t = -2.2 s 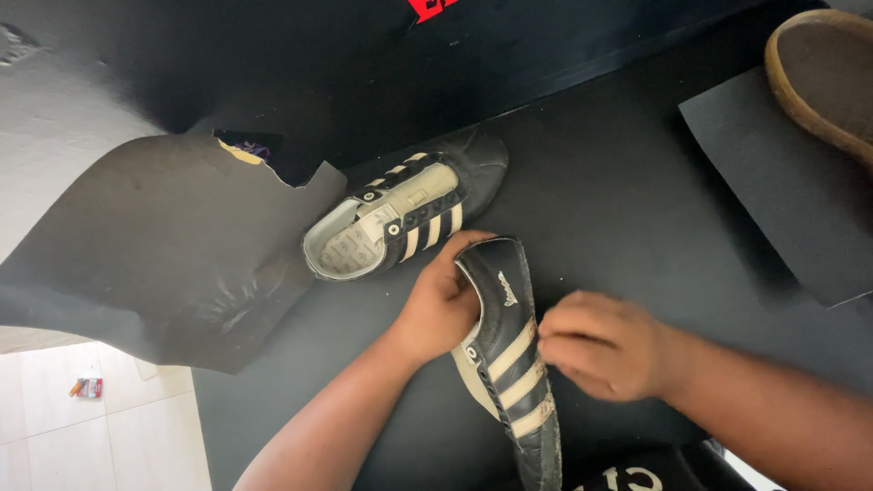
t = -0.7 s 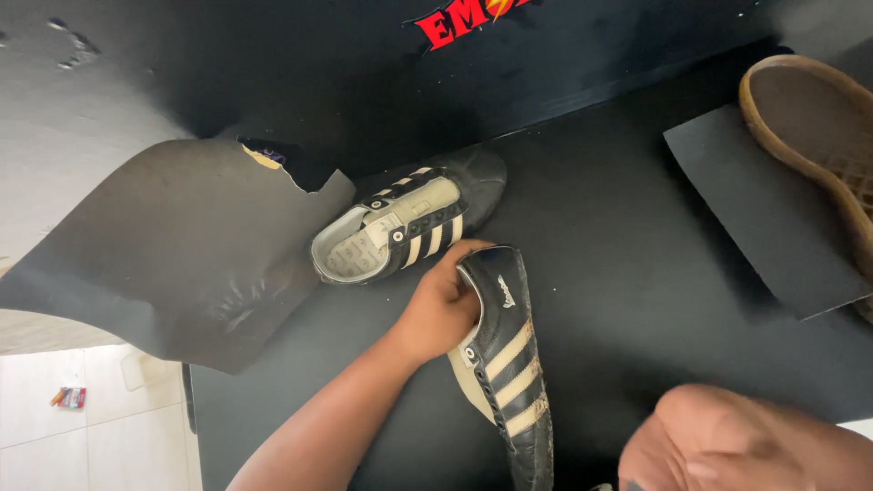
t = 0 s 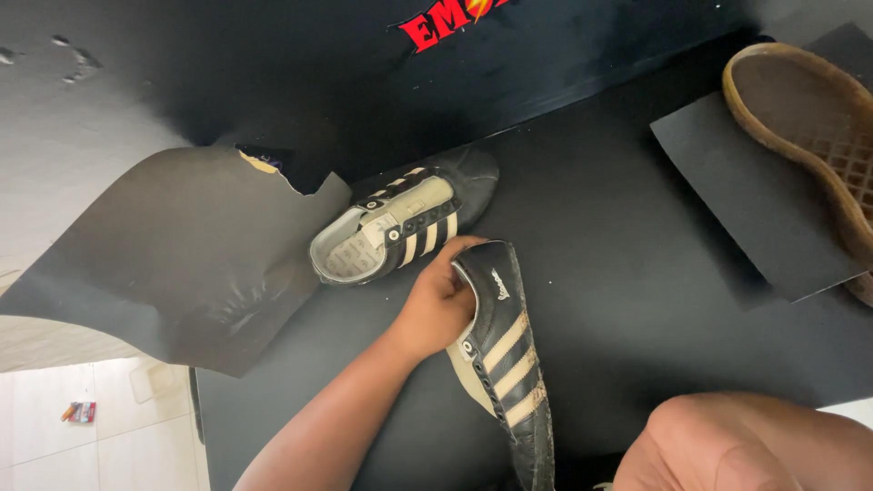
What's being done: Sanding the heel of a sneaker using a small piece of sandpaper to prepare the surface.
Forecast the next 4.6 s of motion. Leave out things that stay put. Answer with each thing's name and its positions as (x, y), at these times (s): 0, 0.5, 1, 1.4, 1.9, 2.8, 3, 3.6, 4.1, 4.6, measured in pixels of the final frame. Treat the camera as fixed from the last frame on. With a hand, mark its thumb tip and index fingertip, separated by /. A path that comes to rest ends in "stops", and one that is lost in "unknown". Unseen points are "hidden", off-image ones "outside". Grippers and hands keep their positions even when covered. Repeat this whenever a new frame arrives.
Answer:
small piece of sandpaper: hidden hidden (611, 438) (548, 363) (543, 356) (542, 357) hidden hidden hidden (539, 359)

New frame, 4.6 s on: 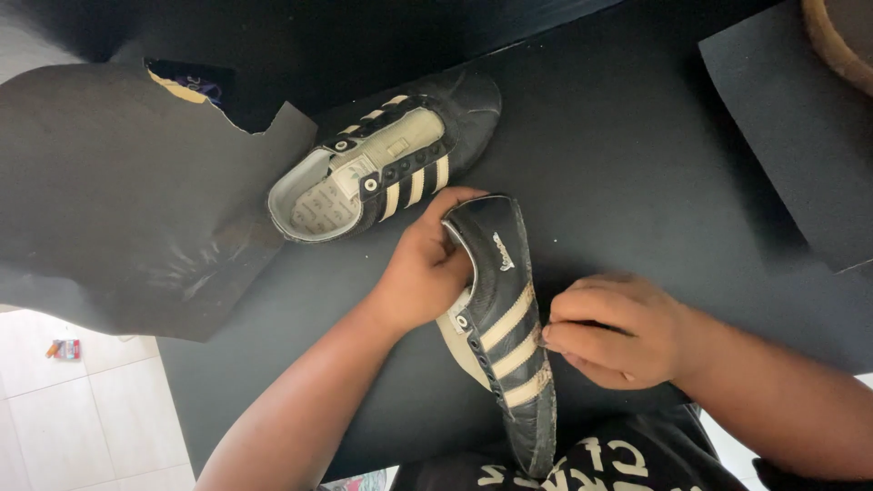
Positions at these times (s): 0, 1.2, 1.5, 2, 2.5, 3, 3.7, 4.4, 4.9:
right hand: (558, 343)/(543, 341) (557, 348)/(543, 344) (558, 347)/(546, 344) (552, 353)/(547, 361) (556, 353)/(548, 349) (561, 349)/(548, 348) (558, 345)/(546, 345) (555, 368)/(543, 360) (561, 354)/(547, 348)

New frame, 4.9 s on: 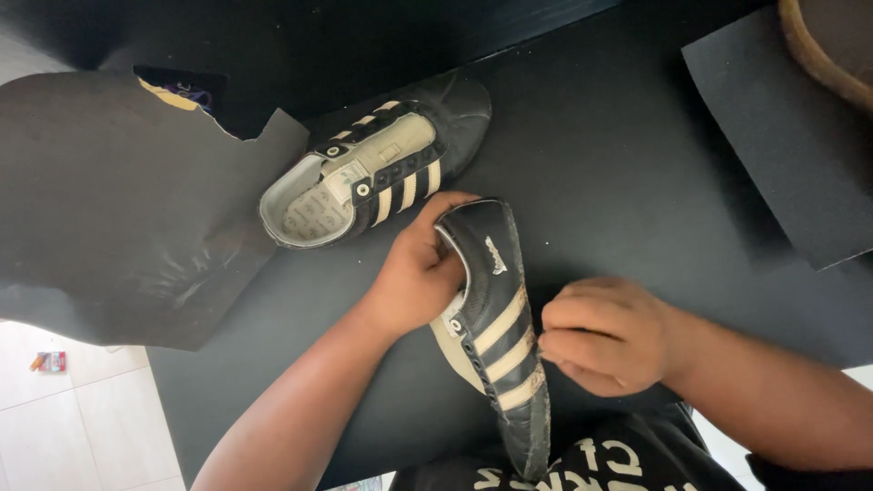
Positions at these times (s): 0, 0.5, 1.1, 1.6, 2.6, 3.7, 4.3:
right hand: (555, 355)/(541, 349) (547, 366)/(541, 365) (543, 370)/(539, 366) (548, 363)/(539, 353) (547, 371)/(539, 368) (552, 358)/(540, 349) (552, 361)/(540, 358)

